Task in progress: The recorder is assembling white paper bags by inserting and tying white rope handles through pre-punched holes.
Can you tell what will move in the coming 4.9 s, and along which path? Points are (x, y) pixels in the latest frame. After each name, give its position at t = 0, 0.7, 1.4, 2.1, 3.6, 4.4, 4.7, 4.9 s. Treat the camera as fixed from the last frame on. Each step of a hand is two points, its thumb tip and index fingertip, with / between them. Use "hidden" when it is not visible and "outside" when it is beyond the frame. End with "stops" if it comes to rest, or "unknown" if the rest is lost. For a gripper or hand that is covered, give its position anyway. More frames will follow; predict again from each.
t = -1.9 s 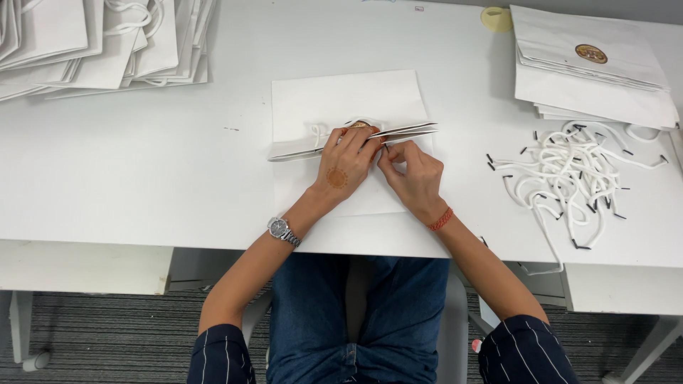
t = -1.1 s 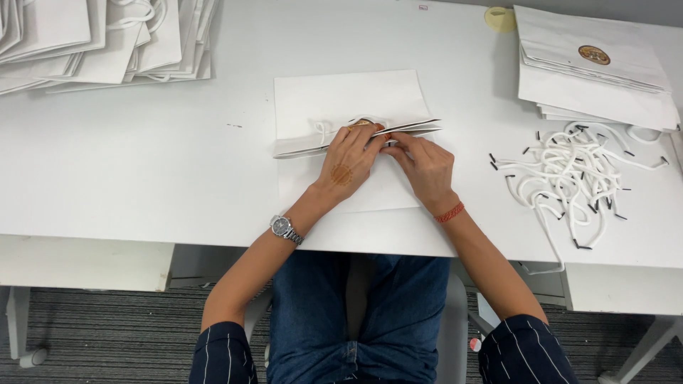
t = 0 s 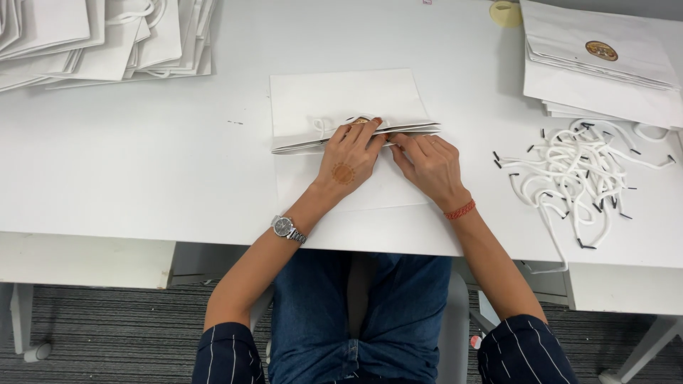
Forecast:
white paper bag with round logo: (352, 135) (356, 138) (351, 139) (350, 144) (336, 130) stops
left hand: (372, 144)/(379, 133) (383, 156)/(385, 139) (370, 150)/(376, 143) (373, 152)/(374, 150) (357, 143)/(359, 139) (360, 141)/(364, 137) (364, 139)/(366, 132) (369, 144)/(371, 135)
right hand: (394, 146)/(398, 139) (392, 150)/(400, 146) (392, 155)/(400, 157) (392, 161)/(401, 165) (387, 153)/(396, 152) (389, 150)/(387, 144) (385, 165)/(387, 155) (389, 170)/(390, 170)

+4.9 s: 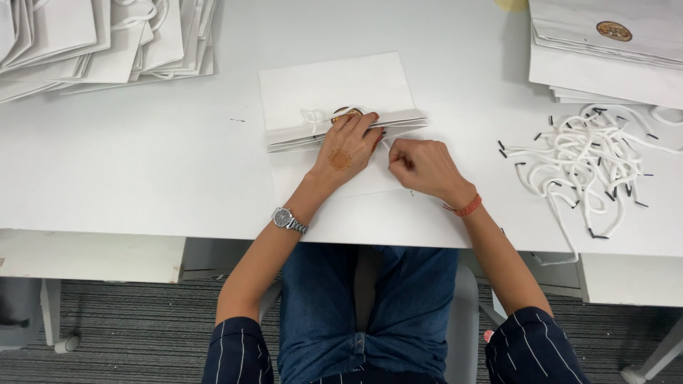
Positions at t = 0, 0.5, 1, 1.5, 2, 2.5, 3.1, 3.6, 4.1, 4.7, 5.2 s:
white paper bag with round logo: (344, 126) (386, 116) (377, 109) (374, 100) (372, 98) (372, 97) (374, 101) (373, 99) (378, 109) (384, 113) (385, 117)
white rope handle with black tips: (388, 147) (475, 113) (513, 124) (522, 116) (418, 112) (426, 122) (417, 119) (397, 141) (407, 145) (416, 146) (415, 148)
left hand: (375, 139)/(377, 129) (361, 127)/(358, 123) (352, 121)/(344, 118) (342, 121)/(346, 114) (348, 122)/(350, 116) (346, 129)/(352, 114) (344, 128)/(352, 114) (347, 127)/(353, 118) (352, 129)/(357, 122) (351, 131)/(360, 124) (355, 134)/(363, 124)
right hand: (395, 165)/(396, 165) (497, 91)/(491, 94) (621, 137)/(615, 134) (644, 143)/(646, 117) (374, 134)/(372, 124) (372, 131)/(366, 121) (382, 132)/(388, 144) (385, 128)/(394, 141) (378, 128)/(377, 126) (369, 137)/(374, 128) (372, 136)/(371, 133)

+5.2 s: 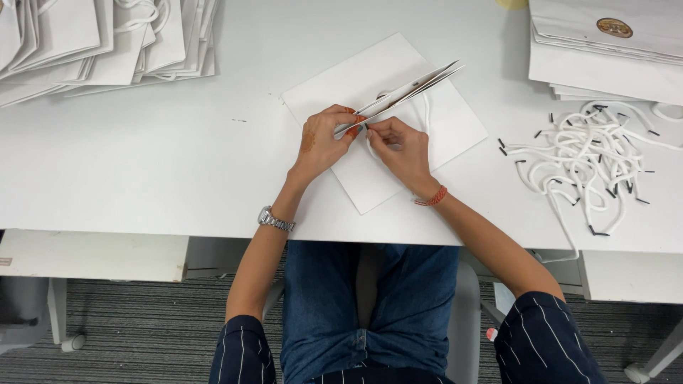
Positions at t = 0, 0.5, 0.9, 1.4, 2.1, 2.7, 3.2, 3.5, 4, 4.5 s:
white rope handle with black tips: (414, 144) (414, 141) (413, 139) (407, 145) (395, 174) (384, 170) (387, 172) (385, 169) (384, 170) (381, 160)
left hand: (354, 130)/(362, 120) (356, 133)/(364, 121) (357, 133)/(365, 121) (355, 136)/(368, 124) (355, 139)/(358, 134) (353, 140)/(356, 133) (354, 141)/(356, 136) (354, 141)/(356, 136) (353, 140)/(356, 136) (350, 136)/(356, 127)
right hand: (371, 133)/(370, 129) (376, 130)/(377, 127) (371, 129)/(378, 118) (371, 126)/(379, 114) (365, 139)/(377, 138) (378, 139)/(371, 130) (373, 136)/(373, 131) (373, 133)/(377, 131) (381, 129)/(383, 128) (368, 136)/(376, 130)

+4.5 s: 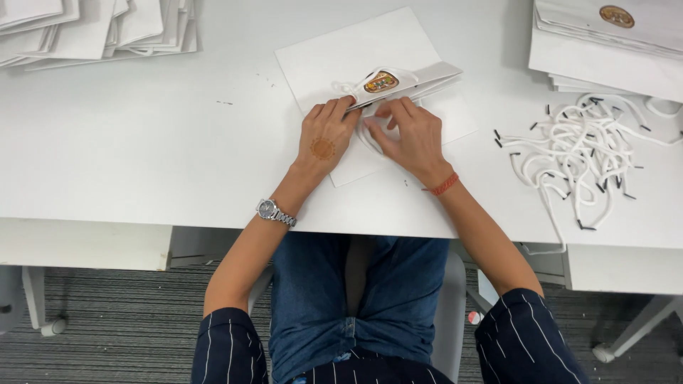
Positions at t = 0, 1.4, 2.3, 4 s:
white paper bag with round logo: (378, 94) (372, 107) (390, 115) outside
white rope handle with black tips: (378, 145) (370, 94) (406, 97) outside
left hand: (350, 121)/(356, 111) (331, 119)/(344, 84) (362, 106)/(335, 114) outside
right hand: (369, 122)/(378, 115) (376, 98)/(373, 88) (424, 82)/(425, 70) (426, 191)/(432, 179)

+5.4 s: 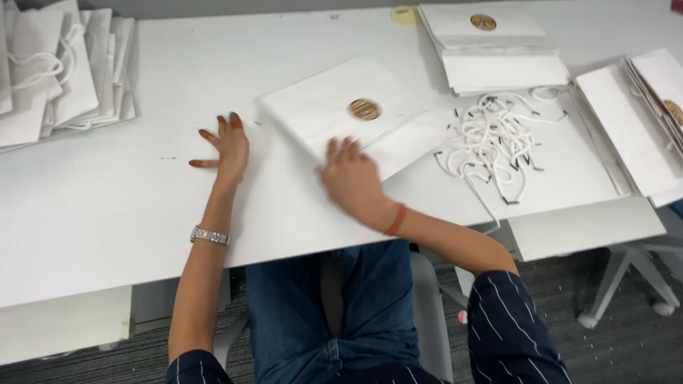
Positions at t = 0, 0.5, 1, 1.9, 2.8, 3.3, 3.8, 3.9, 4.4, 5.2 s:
white paper bag with round logo: (357, 119) (316, 145) (316, 158) (320, 162) (311, 163) (309, 161) (305, 164) stops
white rope handle with black tips: hidden hidden (480, 120) (430, 155) (419, 155) (416, 154) (423, 158) (423, 159) (417, 161) (410, 158)
left hand: (243, 121)/(234, 120) (310, 147)/(279, 124) (318, 188)/(302, 142) (340, 181)/(299, 139) (330, 167)/(311, 155) (328, 163)/(312, 154) (328, 161)/(337, 144) (326, 162)/(338, 144) (329, 162)/(338, 147) (322, 159)/(332, 145)
right hand: (327, 172)/(339, 140) (404, 155)/(407, 143) (442, 112)/(441, 111) (354, 147)/(350, 144) (351, 167)/(345, 155) (347, 164)/(348, 151) (349, 155)/(357, 150) (348, 157)/(358, 153) (347, 159)/(354, 156) (357, 147)/(361, 141)

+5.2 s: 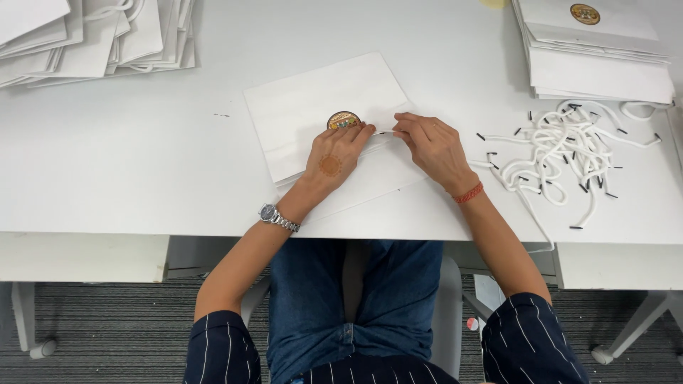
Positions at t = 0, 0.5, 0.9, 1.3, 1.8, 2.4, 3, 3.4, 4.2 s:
white paper bag with round logo: (337, 137) (334, 132) (363, 128) (389, 119) (388, 119) (384, 120) (381, 117) (381, 116) (378, 122)
white rope handle with black tips: (448, 155) (458, 89) (499, 100) (439, 111) (422, 104) (414, 104) (408, 101) stops
left hand: (356, 138)/(370, 126) (344, 131)/(352, 119) (341, 132)/(345, 128) (345, 134)/(357, 122) (346, 139)/(355, 128) (344, 138)/(352, 129) (345, 139)/(349, 133) (342, 135)/(347, 132) (346, 130)/(350, 116)
right hand: (396, 133)/(401, 127) (523, 73)/(513, 65) (641, 95)/(655, 73) (467, 77)/(465, 73) (370, 122)/(370, 115) (369, 120)/(367, 111) (361, 129)/(362, 122) (360, 134)/(360, 126) (369, 129)/(363, 125)

